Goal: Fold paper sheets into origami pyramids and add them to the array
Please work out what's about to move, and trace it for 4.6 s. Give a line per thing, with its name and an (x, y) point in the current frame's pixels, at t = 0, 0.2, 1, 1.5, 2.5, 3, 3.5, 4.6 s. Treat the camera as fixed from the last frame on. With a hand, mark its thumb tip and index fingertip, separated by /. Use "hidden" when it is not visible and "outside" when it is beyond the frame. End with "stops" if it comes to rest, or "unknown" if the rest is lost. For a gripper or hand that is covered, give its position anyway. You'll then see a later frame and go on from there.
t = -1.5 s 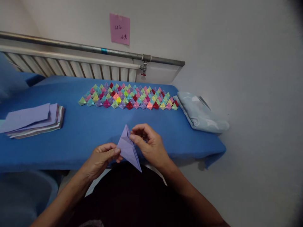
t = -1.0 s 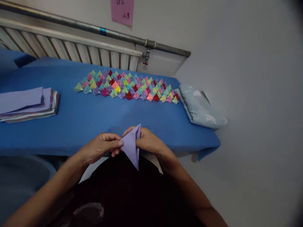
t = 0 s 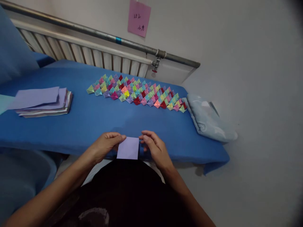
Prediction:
folded purple paper: (128, 148) (129, 149) (127, 144) (128, 152) (134, 116) (133, 114) stops
left hand: (129, 136)/(124, 143) (130, 137)/(126, 144) (127, 135)/(121, 141) (130, 139)/(122, 147) (130, 114)/(127, 115) (129, 112)/(125, 113) (130, 112)/(133, 114) (131, 111)/(129, 113)
right hand: (142, 136)/(140, 133) (129, 148)/(135, 129) (130, 152)/(132, 139) (134, 144)/(135, 134) (138, 114)/(136, 114) (138, 112)/(136, 113) stops

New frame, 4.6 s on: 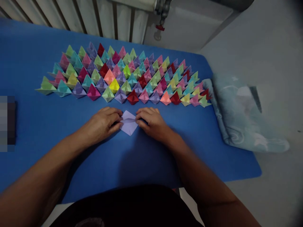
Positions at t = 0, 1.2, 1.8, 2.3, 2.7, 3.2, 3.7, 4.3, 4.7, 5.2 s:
left hand: (123, 123)/(121, 123) (121, 123)/(133, 123) (126, 118)/(130, 119) (122, 128)/(127, 123) (127, 133)/(127, 126) (124, 128)/(127, 126) (124, 128)/(127, 129) (122, 126)/(123, 128) (122, 126)/(121, 128) (123, 127)/(124, 126)
right hand: (138, 119)/(135, 121) (137, 117)/(139, 118) (139, 118)/(140, 117) (139, 117)/(140, 117) (140, 117)/(140, 117) (140, 117)/(141, 117) (140, 117)/(140, 117) (129, 135)/(127, 132) (129, 132)/(129, 132) (132, 125)/(133, 129)

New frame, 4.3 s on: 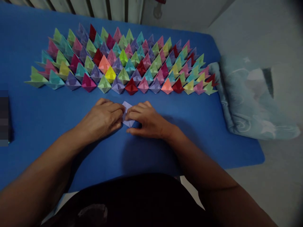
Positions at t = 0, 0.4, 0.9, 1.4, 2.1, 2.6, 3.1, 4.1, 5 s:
left hand: (121, 118)/(122, 120) (120, 118)/(120, 120) (122, 118)/(123, 118) (119, 114)/(119, 116) (120, 116)/(123, 115) (120, 117)/(123, 114) (119, 114)/(119, 116) (119, 112)/(114, 114) (117, 120)/(126, 114)
right hand: (128, 127)/(126, 124) (128, 124)/(129, 124) (132, 117)/(132, 120) (136, 114)/(131, 117) (128, 115)/(126, 116) (129, 114)/(125, 116) (127, 113)/(128, 115) (127, 112)/(122, 112) (126, 112)/(122, 104)

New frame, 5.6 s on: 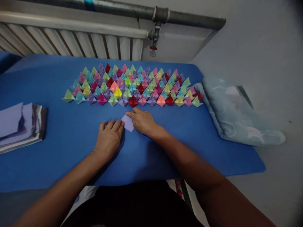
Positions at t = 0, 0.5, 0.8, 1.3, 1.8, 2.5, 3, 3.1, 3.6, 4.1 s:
folded purple paper: (128, 122) (130, 122) (128, 119) (125, 113) (128, 119) (125, 121) (125, 128) (125, 128) (125, 125) (126, 125)
left hand: (116, 129)/(123, 123) (125, 117)/(129, 116) (121, 120)/(122, 117) (128, 119)/(120, 119) (128, 116)/(123, 118) (122, 117)/(122, 121) (119, 133)/(121, 130) (118, 132)/(121, 130) (117, 126)/(116, 128) (119, 125)/(115, 128)
right hand: (132, 117)/(125, 113) (139, 109)/(132, 107) (140, 108)/(135, 106) (127, 115)/(126, 116) (128, 118)/(127, 118) (128, 121)/(125, 122) (130, 132)/(129, 129) (131, 131)/(130, 130) (133, 126)/(134, 129) (133, 125)/(135, 129)

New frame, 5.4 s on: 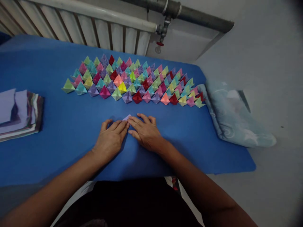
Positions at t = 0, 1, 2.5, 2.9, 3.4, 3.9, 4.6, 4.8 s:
folded purple paper: (128, 120) (132, 121) (135, 115) (135, 115) (136, 114) (136, 109) (131, 107) (131, 108)
left hand: (122, 132)/(131, 125) (128, 122)/(128, 121) (132, 118)/(131, 118) (131, 118)/(131, 118) (131, 118)/(129, 119) (130, 112)/(128, 117) (125, 108)/(126, 110) (126, 107)/(127, 107)
right hand: (129, 131)/(126, 120) (141, 117)/(137, 110) (137, 116)/(135, 111) (137, 116)/(136, 110) (137, 117)/(135, 108) (134, 113)/(136, 104) (132, 112)/(132, 99) (132, 113)/(132, 98)

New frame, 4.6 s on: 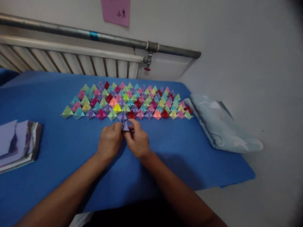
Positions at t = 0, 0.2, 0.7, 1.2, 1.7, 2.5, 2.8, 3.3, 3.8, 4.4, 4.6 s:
folded purple paper: (126, 126) (126, 127) (127, 127) (124, 128) (123, 129) (120, 131) (119, 134) (118, 132) (118, 133) (123, 137) (122, 138)
left hand: (120, 127)/(122, 129) (121, 127)/(122, 127) (123, 125)/(123, 122) (122, 127)/(123, 122) (121, 130)/(122, 127) (119, 124)/(116, 121) (120, 124)/(118, 129) (118, 124)/(116, 129) (118, 125)/(116, 129) (120, 134)/(120, 129) (119, 135)/(121, 132)
right hand: (127, 131)/(126, 119) (127, 132)/(126, 119) (127, 130)/(129, 118) (127, 130)/(125, 125) (130, 129)/(123, 128) (122, 129)/(123, 136) (121, 131)/(123, 140) (116, 137)/(119, 142) (117, 137)/(120, 142) (126, 132)/(126, 130) (126, 134)/(122, 135)

